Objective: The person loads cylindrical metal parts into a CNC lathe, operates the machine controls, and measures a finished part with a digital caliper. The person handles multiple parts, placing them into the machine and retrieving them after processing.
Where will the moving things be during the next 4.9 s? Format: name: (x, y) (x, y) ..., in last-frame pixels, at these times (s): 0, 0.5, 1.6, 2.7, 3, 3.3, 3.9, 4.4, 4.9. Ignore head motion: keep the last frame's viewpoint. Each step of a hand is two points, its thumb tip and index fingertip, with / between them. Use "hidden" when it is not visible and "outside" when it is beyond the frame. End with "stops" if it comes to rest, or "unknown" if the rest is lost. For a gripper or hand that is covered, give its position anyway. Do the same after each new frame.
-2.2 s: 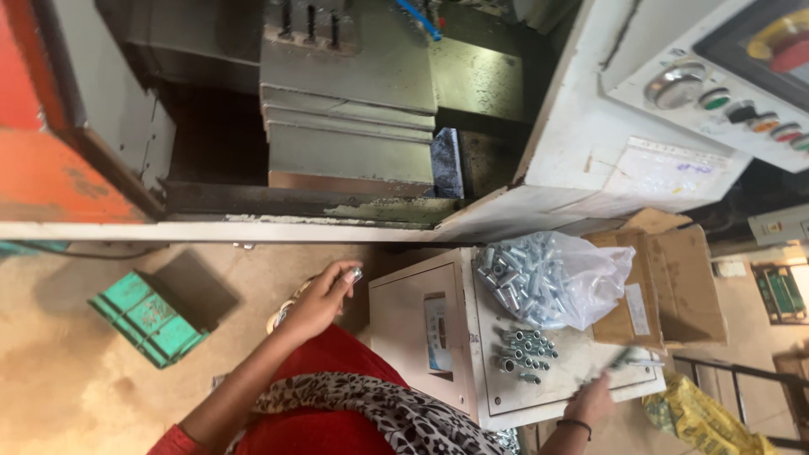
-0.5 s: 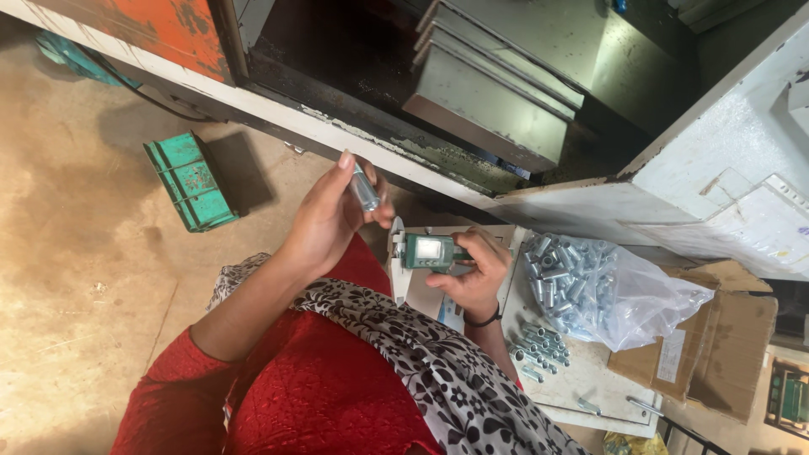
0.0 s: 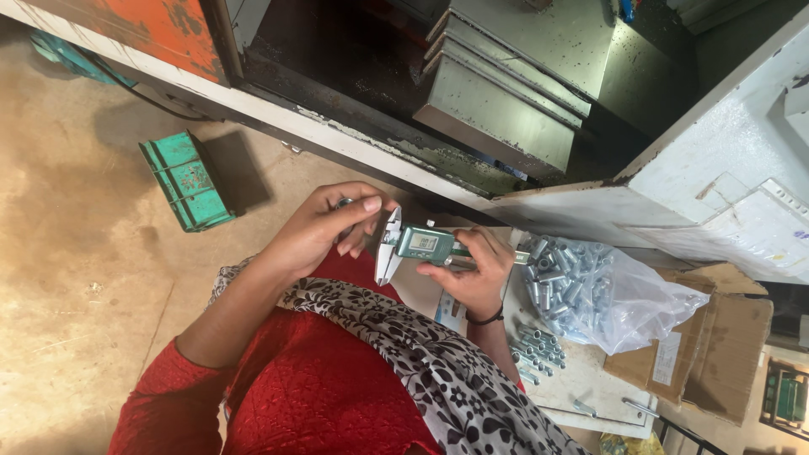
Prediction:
cylindrical silver metal sleeve: (345, 205) (345, 209) hidden (366, 183) stops
green digital caliper: (434, 246) (427, 245) (419, 244) (409, 241) stops
left hand: (374, 201)/(390, 209) (384, 211)/(394, 220) (376, 203)/(380, 224) (356, 168)/(378, 152) (357, 168)/(375, 150) (360, 173)/(377, 152) (363, 176)/(376, 150) stops
right hand: (414, 268)/(453, 240) (409, 260)/(446, 237) (403, 260)/(441, 241) (397, 270)/(435, 242) (396, 269)/(434, 240) (398, 260)/(429, 235) (403, 254)/(429, 219) (404, 256)/(429, 219) (400, 256)/(424, 222)

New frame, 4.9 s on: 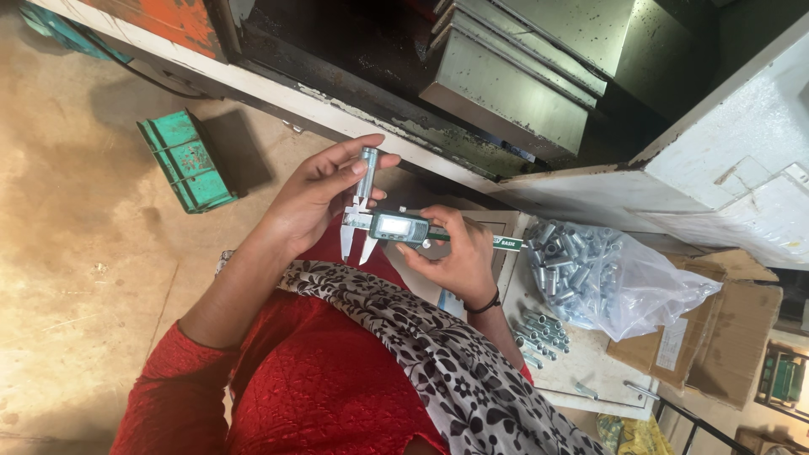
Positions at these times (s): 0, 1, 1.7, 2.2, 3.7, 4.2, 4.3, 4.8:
left hand: (363, 165)/(379, 140) (363, 169)/(374, 146) (364, 172)/(376, 153) (363, 170)/(375, 149) (364, 166)/(365, 165) stops

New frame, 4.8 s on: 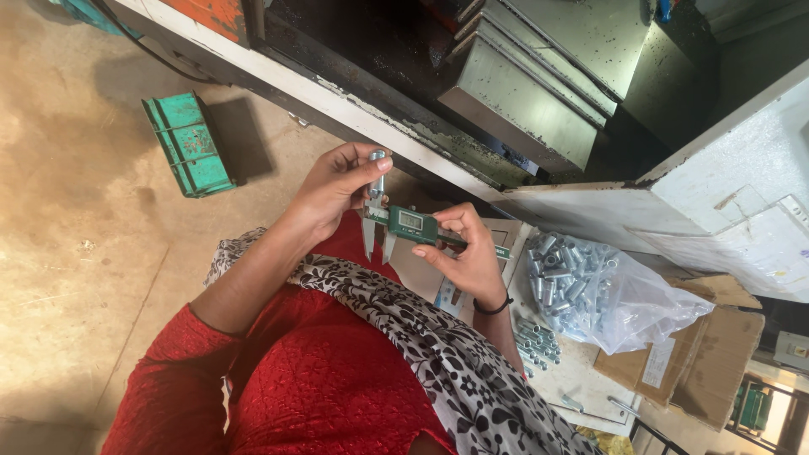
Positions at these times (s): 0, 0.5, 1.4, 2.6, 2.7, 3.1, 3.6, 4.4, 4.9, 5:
cylindrical silver metal sleeve: (377, 174) (378, 177) (374, 176) (378, 176) (380, 176) (402, 194) (423, 211) (447, 249) (484, 271) (521, 291)
green digital caliper: (421, 227) (421, 229) (412, 233) (409, 233) (412, 233) (424, 234) (649, 360) (592, 354) stops
left hand: (386, 162)/(385, 162) (386, 166)/(386, 164) (379, 166)/(388, 152) (366, 160)/(395, 145) (373, 161)/(397, 143) (372, 169)/(371, 174) (422, 195)/(432, 198) (447, 233)/(452, 236) (462, 264)/(468, 258) (464, 267)/(468, 257)
right hand: (416, 250)/(437, 221) (415, 253)/(437, 224) (405, 253)/(437, 224) (400, 251)/(433, 227) (400, 254)/(433, 230) (418, 266)/(436, 230) (602, 356)/(604, 364) (574, 365)/(583, 370) (483, 284)/(498, 268) (514, 299)/(525, 286)

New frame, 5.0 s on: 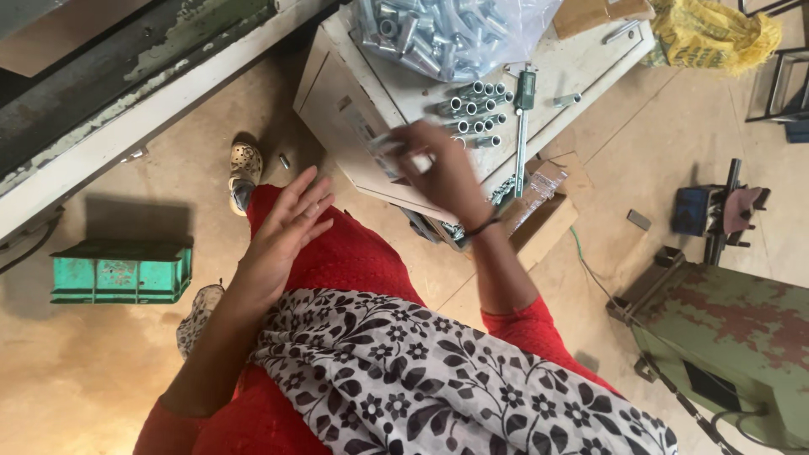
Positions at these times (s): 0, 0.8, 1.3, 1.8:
cylindrical silver metal sleeve: (389, 144) (473, 145) (493, 155) (488, 146)
left hand: (309, 206)/(313, 172) (321, 208)/(346, 195) (240, 203)/(270, 185) (83, 209)/(120, 193)
right hand: (394, 155)/(386, 136) (471, 157)/(476, 154) (484, 154)/(493, 155) (481, 153)/(487, 152)

